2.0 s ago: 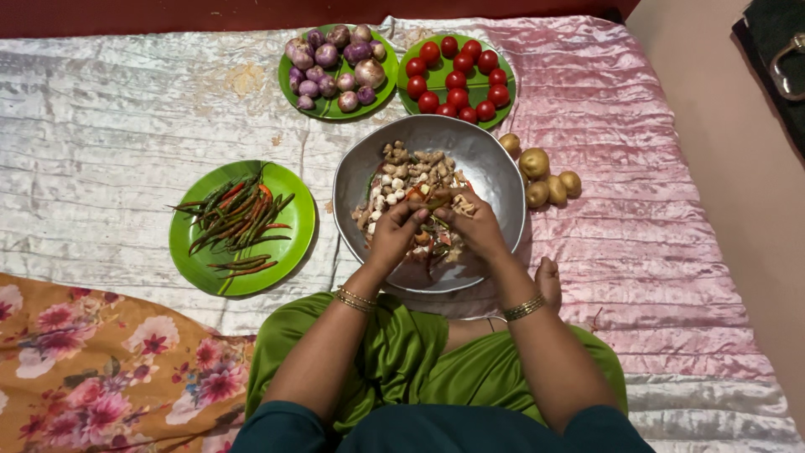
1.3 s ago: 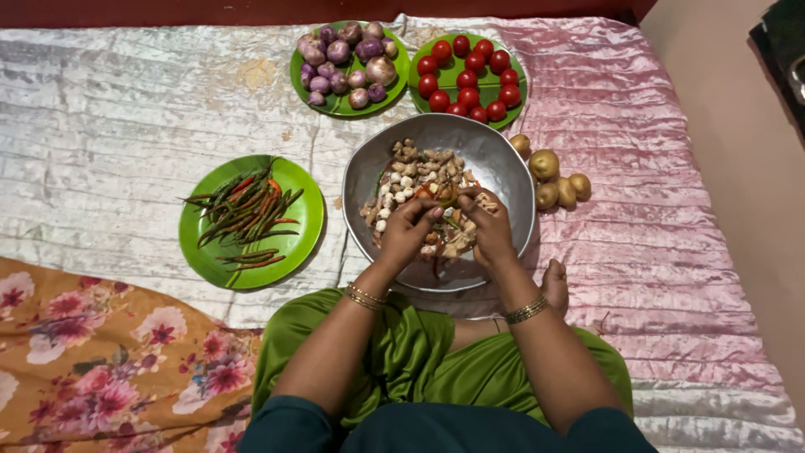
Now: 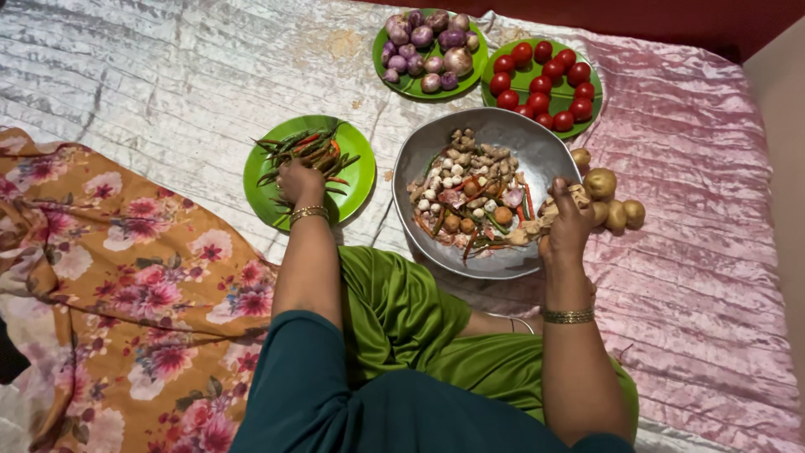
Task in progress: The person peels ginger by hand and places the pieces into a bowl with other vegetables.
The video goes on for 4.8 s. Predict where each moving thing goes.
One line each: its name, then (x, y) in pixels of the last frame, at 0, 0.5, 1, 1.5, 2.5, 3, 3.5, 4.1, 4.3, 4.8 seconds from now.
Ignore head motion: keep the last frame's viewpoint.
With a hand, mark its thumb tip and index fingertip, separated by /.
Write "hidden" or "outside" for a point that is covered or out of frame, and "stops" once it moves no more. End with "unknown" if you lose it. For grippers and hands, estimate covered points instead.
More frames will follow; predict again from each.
beige cloth rag: (551, 214) (548, 218) (551, 216) (518, 222) (518, 217) (518, 215) (527, 208) (518, 207) (520, 228) (498, 242)
light green chili pepper: (496, 224) (496, 224) (496, 224) (496, 224) (496, 224) (494, 216) (492, 208) (485, 200) (492, 198) (507, 196)
left hand: (312, 168)/(305, 161) (428, 184)/(429, 167) (454, 235)/(460, 220) (462, 229)/(455, 218) (461, 225)/(459, 207) (480, 213)/(487, 188) (470, 213)/(483, 202) (477, 204)/(482, 193) (476, 202)/(483, 189) (475, 199)/(490, 182)
right hand: (559, 182)/(563, 180) (557, 183)/(562, 183) (549, 189)/(550, 189) (513, 222)/(516, 213) (510, 251)/(510, 241) (502, 220)/(507, 214) (510, 211)/(509, 205) (493, 201)/(494, 196) (511, 195)/(512, 194) (503, 197)/(495, 194)

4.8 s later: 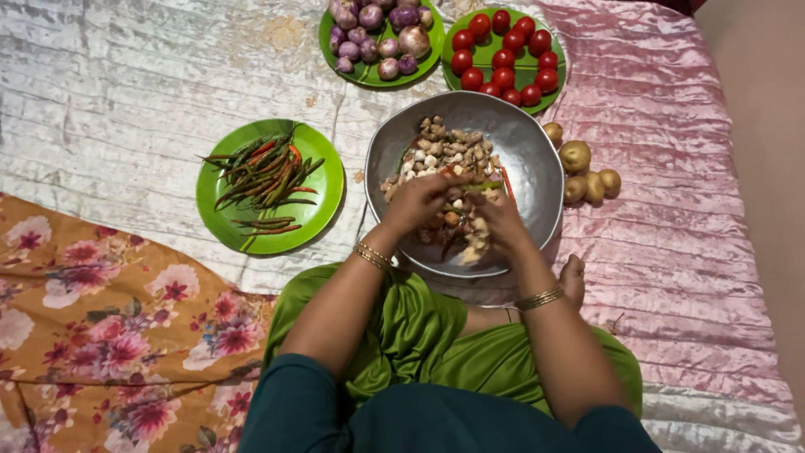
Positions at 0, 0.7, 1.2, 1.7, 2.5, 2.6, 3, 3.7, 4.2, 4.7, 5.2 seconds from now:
beige cloth rag: (478, 234) (489, 224) (493, 216) (487, 218) (505, 208) (504, 208) (523, 196) outside outside (587, 225) (488, 206)
light green chili pepper: (481, 186) (476, 174) (470, 170) (470, 182) (284, 154) (281, 162) hidden hidden hidden hidden hidden
small round orange-brown vegetable: hidden hidden hidden hidden hidden hidden hidden (433, 236) (433, 236) (443, 213) (456, 185)
left hand: (449, 194)/(462, 175) (451, 181)/(455, 172) (447, 178)/(449, 173) (452, 187)/(455, 180) (279, 169)/(277, 161) (276, 178)/(278, 173) (283, 182)/(283, 182) (417, 214)/(418, 205) (420, 232)/(424, 221) (435, 239)/(429, 231) (459, 198)/(455, 171)
right hand: (477, 188)/(468, 185) (498, 179)/(488, 177) (515, 172)/(498, 172) (493, 179)/(480, 182) (513, 169)/(502, 170) (512, 169)/(503, 170) (528, 168)/(540, 156) outside outside (595, 189)/(621, 171) (519, 179)/(507, 172)

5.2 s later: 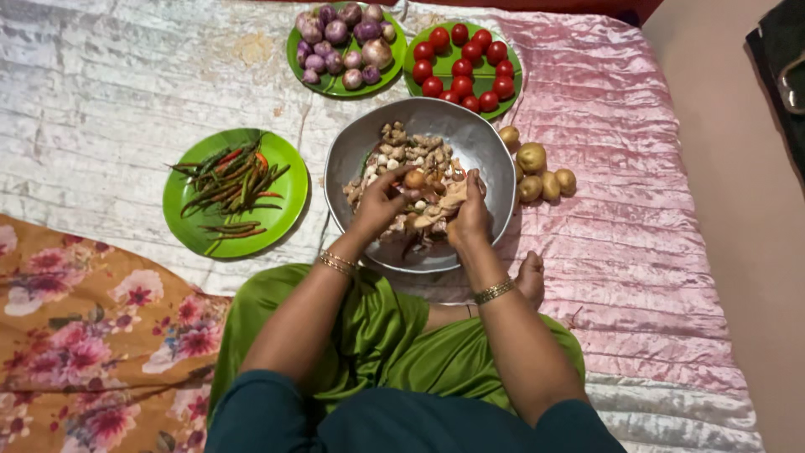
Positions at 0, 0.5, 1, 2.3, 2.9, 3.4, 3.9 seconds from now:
beige cloth rag: (449, 201) (461, 200) (432, 217) (442, 193) (433, 201) (445, 192) (441, 200)
left hand: (417, 193)/(414, 167) (420, 189)/(418, 168) (402, 171)/(422, 181) (421, 188)/(424, 176) (423, 187)/(426, 192) (420, 184)/(435, 201) (429, 201)/(428, 211)
right hand: (476, 173)/(466, 168) (489, 176)/(461, 177) (427, 186)/(434, 165) (421, 191)/(431, 174) (419, 200)/(424, 172) (428, 185)/(437, 165) (441, 178)/(435, 176)

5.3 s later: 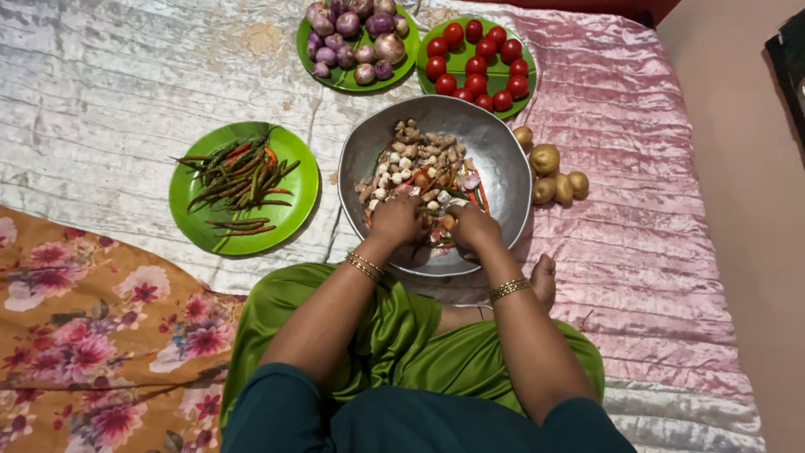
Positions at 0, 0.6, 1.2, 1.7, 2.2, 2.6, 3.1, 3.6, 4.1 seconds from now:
beige cloth rag: (458, 205) (456, 234) (461, 240) (459, 238) (458, 241) (456, 236) stops
small round orange-brown vegetable: hidden hidden (453, 203) (452, 207) (454, 204) (454, 197) (455, 197) (449, 194) (443, 190)
left hand: (424, 216)/(416, 201) (445, 229)/(453, 177) (450, 220)/(454, 186) (442, 215)/(453, 189) (452, 222)/(455, 189) (439, 219)/(451, 179) (448, 217)/(448, 183) (449, 209)/(449, 181) (446, 210)/(442, 181)
right hand: (452, 226)/(447, 209) (459, 190)/(447, 187) (464, 179)/(452, 197) (466, 177)/(450, 181) (465, 180)/(451, 196) (466, 177)/(451, 182) (471, 177)/(453, 183) (455, 182)/(445, 186) (465, 182)/(454, 182)

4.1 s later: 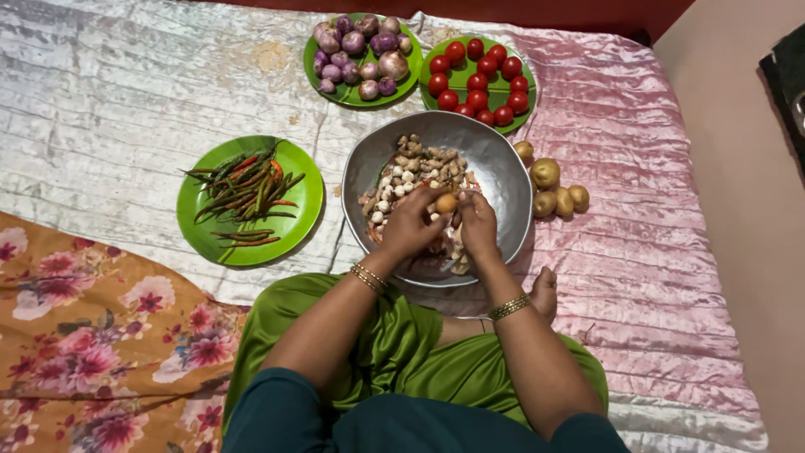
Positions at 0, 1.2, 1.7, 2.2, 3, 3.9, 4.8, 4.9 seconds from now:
beige cloth rag: (458, 247) (543, 209) (513, 208) (445, 219) (461, 242) (463, 227) stops
small round orange-brown vegetable: (445, 203) hidden hidden (439, 203) (469, 210) (445, 197) (443, 210) (443, 210)
left hand: (448, 222)/(444, 194) (424, 219)/(410, 209) (452, 212)/(459, 229) (425, 192)/(437, 202) (465, 236)/(462, 202) (438, 202)/(441, 196) (439, 206)/(439, 211) (439, 206)/(440, 210)
right hand: (466, 195)/(455, 195) (593, 184)/(576, 192) (577, 191)/(544, 178) (421, 220)/(438, 185) (484, 194)/(464, 203) (458, 205)/(455, 189) (438, 226)/(445, 201) (438, 225)/(446, 202)

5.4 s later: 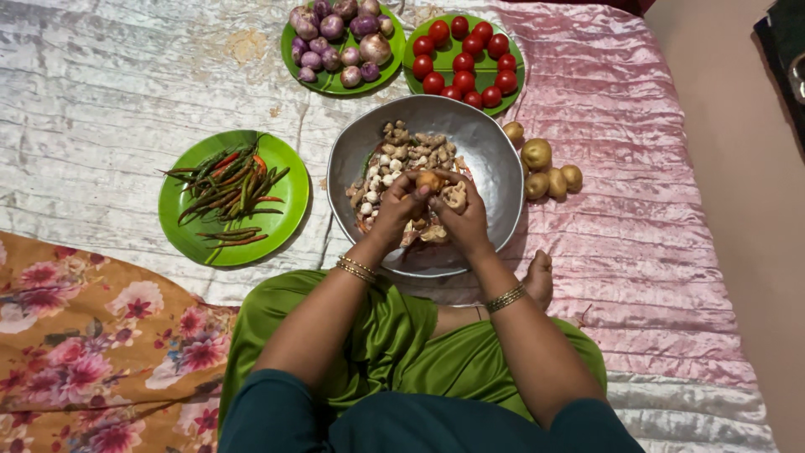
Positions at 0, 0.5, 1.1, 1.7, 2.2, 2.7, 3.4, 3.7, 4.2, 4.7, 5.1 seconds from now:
beige cloth rag: (452, 201) (454, 204) (461, 194) (451, 222) (450, 228) (449, 232) (451, 194) (448, 198) (449, 204) stops
small round orange-brown vegetable: hidden (407, 194) (439, 191) (442, 184) (450, 193) (443, 190) (309, 177) (240, 203) (250, 199) (258, 197) hidden
small round orange-brown vegetable: (429, 182) (432, 182) (422, 193) (412, 203) (417, 209) (414, 208) hidden hidden hidden hidden hidden
left hand: (426, 187)/(430, 182) (434, 195)/(426, 174) (435, 206)/(429, 181) (441, 202)/(432, 172) (449, 214)/(443, 183) (443, 204)/(437, 179) (294, 154)/(298, 149) (211, 196)/(214, 189) (209, 233)/(217, 237) (229, 193)/(243, 187) (239, 189)/(251, 191)
right hand: (430, 201)/(436, 177) (439, 191)/(439, 169) (436, 200)/(441, 179) (448, 190)/(437, 185) (456, 192)/(446, 192) (460, 175)/(441, 191) (433, 190)/(439, 209) (429, 192)/(439, 210) (431, 199)/(436, 206) stops

